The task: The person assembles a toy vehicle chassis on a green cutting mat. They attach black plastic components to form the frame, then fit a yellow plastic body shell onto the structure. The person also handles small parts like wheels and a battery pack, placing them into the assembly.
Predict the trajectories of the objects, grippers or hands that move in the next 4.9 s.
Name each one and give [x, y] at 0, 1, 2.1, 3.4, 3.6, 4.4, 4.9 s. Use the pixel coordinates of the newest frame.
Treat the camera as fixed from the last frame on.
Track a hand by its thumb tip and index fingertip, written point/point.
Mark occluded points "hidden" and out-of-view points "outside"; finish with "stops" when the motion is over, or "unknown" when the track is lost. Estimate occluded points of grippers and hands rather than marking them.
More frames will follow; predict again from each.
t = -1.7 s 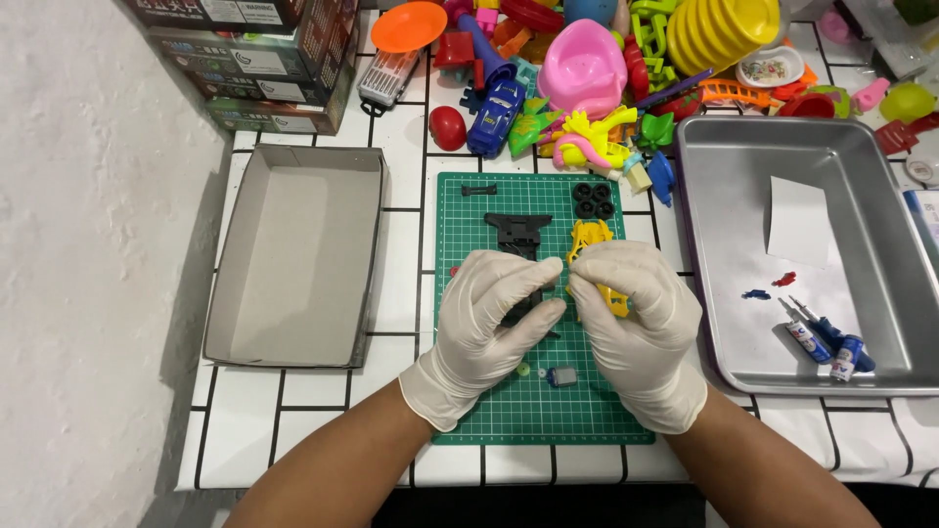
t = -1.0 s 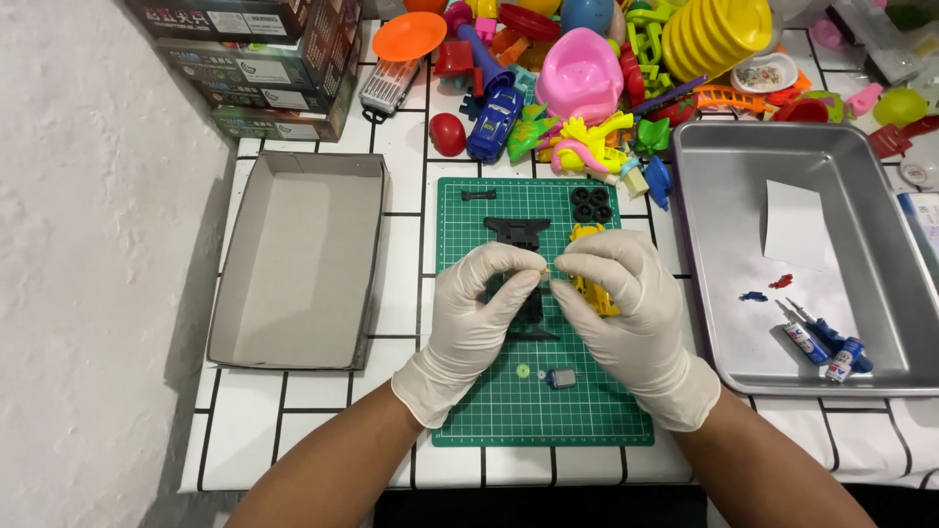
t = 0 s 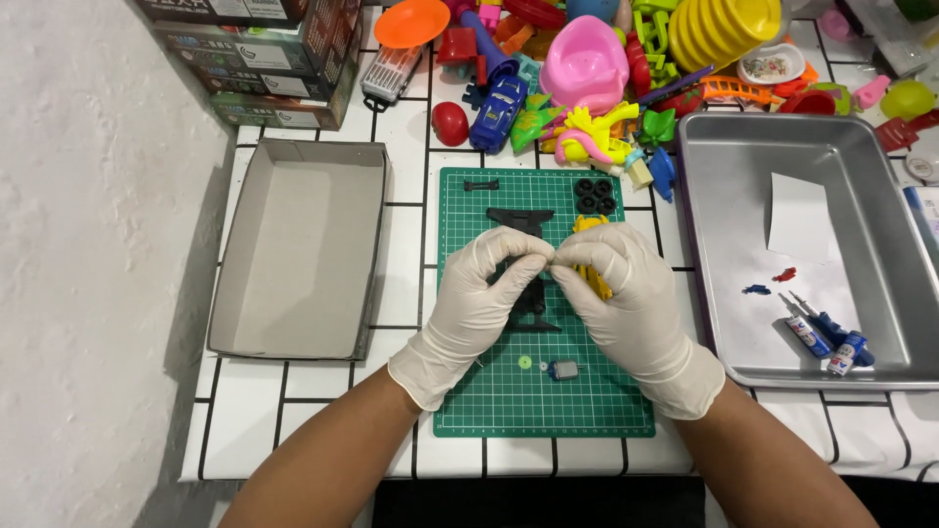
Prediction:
black plastic toy car chassis: [522, 273] [520, 269] [519, 266] [531, 218] [532, 217] [534, 211] [542, 201]
left hand: [545, 253]/[555, 254] [513, 318]/[508, 219] [520, 310]/[510, 211] [533, 274]/[518, 184] [533, 273]/[516, 184] [530, 269]/[512, 179] [512, 248]/[493, 173]
right hand: [553, 262]/[557, 259] [535, 284]/[543, 283] [538, 270]/[543, 269] [538, 291]/[543, 224] [540, 290]/[547, 220] [540, 291]/[557, 209] [543, 284]/[573, 200]

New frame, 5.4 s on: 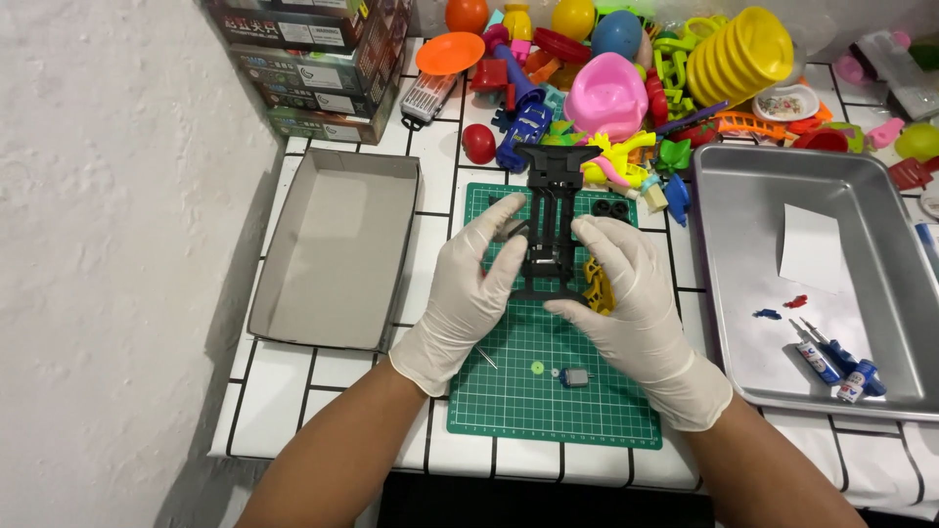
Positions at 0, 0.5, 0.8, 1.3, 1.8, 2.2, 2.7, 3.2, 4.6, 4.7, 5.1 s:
black plastic toy car chassis: [552, 224] [522, 253] [543, 272] [547, 283] [545, 283] [549, 283] [551, 288] [554, 289] [522, 257] stops
left hand: [521, 238]/[520, 196] [509, 218]/[543, 223] [543, 242]/[564, 234] [542, 250]/[553, 232] [543, 251]/[554, 244] [545, 252]/[558, 246] [550, 260]/[562, 251] [554, 259]/[564, 253] [516, 225]/[524, 220] [518, 219]/[527, 217] [519, 215]/[529, 210]
right hand: [546, 303]/[578, 224] [517, 333]/[537, 242] [584, 266]/[593, 216] [576, 271]/[567, 234] [575, 268]/[565, 237] [575, 263]/[584, 218] [569, 270]/[580, 217] [577, 264]/[585, 218] [671, 233]/[665, 272] [670, 231]/[666, 270] [628, 241]/[623, 238]

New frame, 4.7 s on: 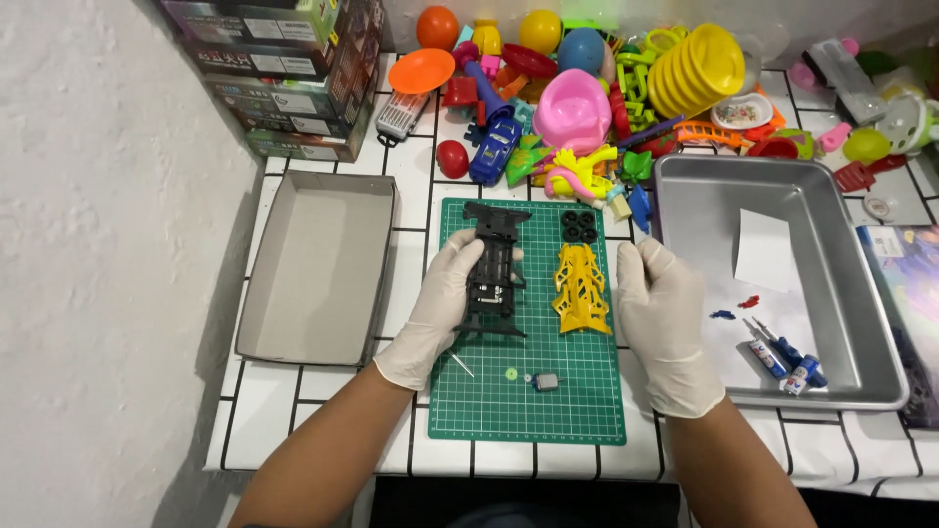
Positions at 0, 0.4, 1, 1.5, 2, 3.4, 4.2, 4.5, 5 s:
black plastic toy car chassis: [493, 273] [493, 271] [503, 274] [504, 278] [514, 272] [513, 287] stops
left hand: [486, 241]/[495, 238] [487, 238]/[497, 231] [493, 248]/[501, 241] [497, 255]/[498, 254] [489, 246]/[493, 236] [438, 243]/[447, 216] [445, 243]/[455, 219] stops
right hand: [629, 249]/[625, 286] [589, 261]/[584, 258] [514, 339]/[520, 255] [514, 343]/[520, 260] [524, 336]/[529, 256] [524, 345]/[520, 279] stops

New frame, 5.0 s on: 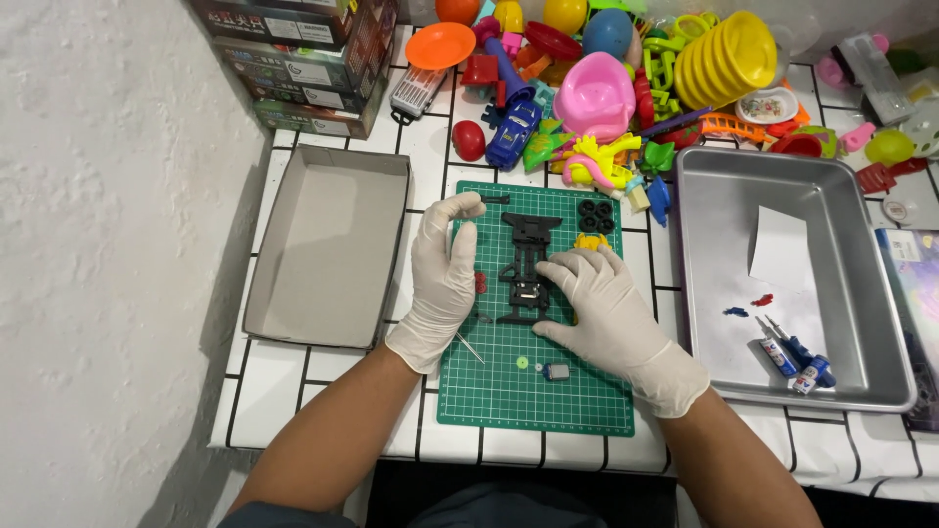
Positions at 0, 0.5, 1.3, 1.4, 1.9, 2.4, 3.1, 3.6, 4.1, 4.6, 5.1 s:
left hand: [468, 222]/[479, 202] [469, 221]/[480, 203] [469, 222]/[481, 204] [469, 222]/[480, 204] [469, 222]/[480, 204] [468, 222]/[479, 203] [469, 221]/[480, 203] [469, 221]/[480, 203] [487, 225]/[496, 212] [494, 230]/[504, 223] [486, 239]/[499, 236]
right hand: [540, 332]/[539, 268] [540, 332]/[539, 270] [539, 334]/[540, 268] [540, 334]/[539, 267] [541, 334]/[540, 263] [541, 334]/[540, 268] [540, 333]/[538, 268] [541, 334]/[539, 268] [562, 285]/[562, 254] [615, 247]/[606, 241] [620, 250]/[619, 287]

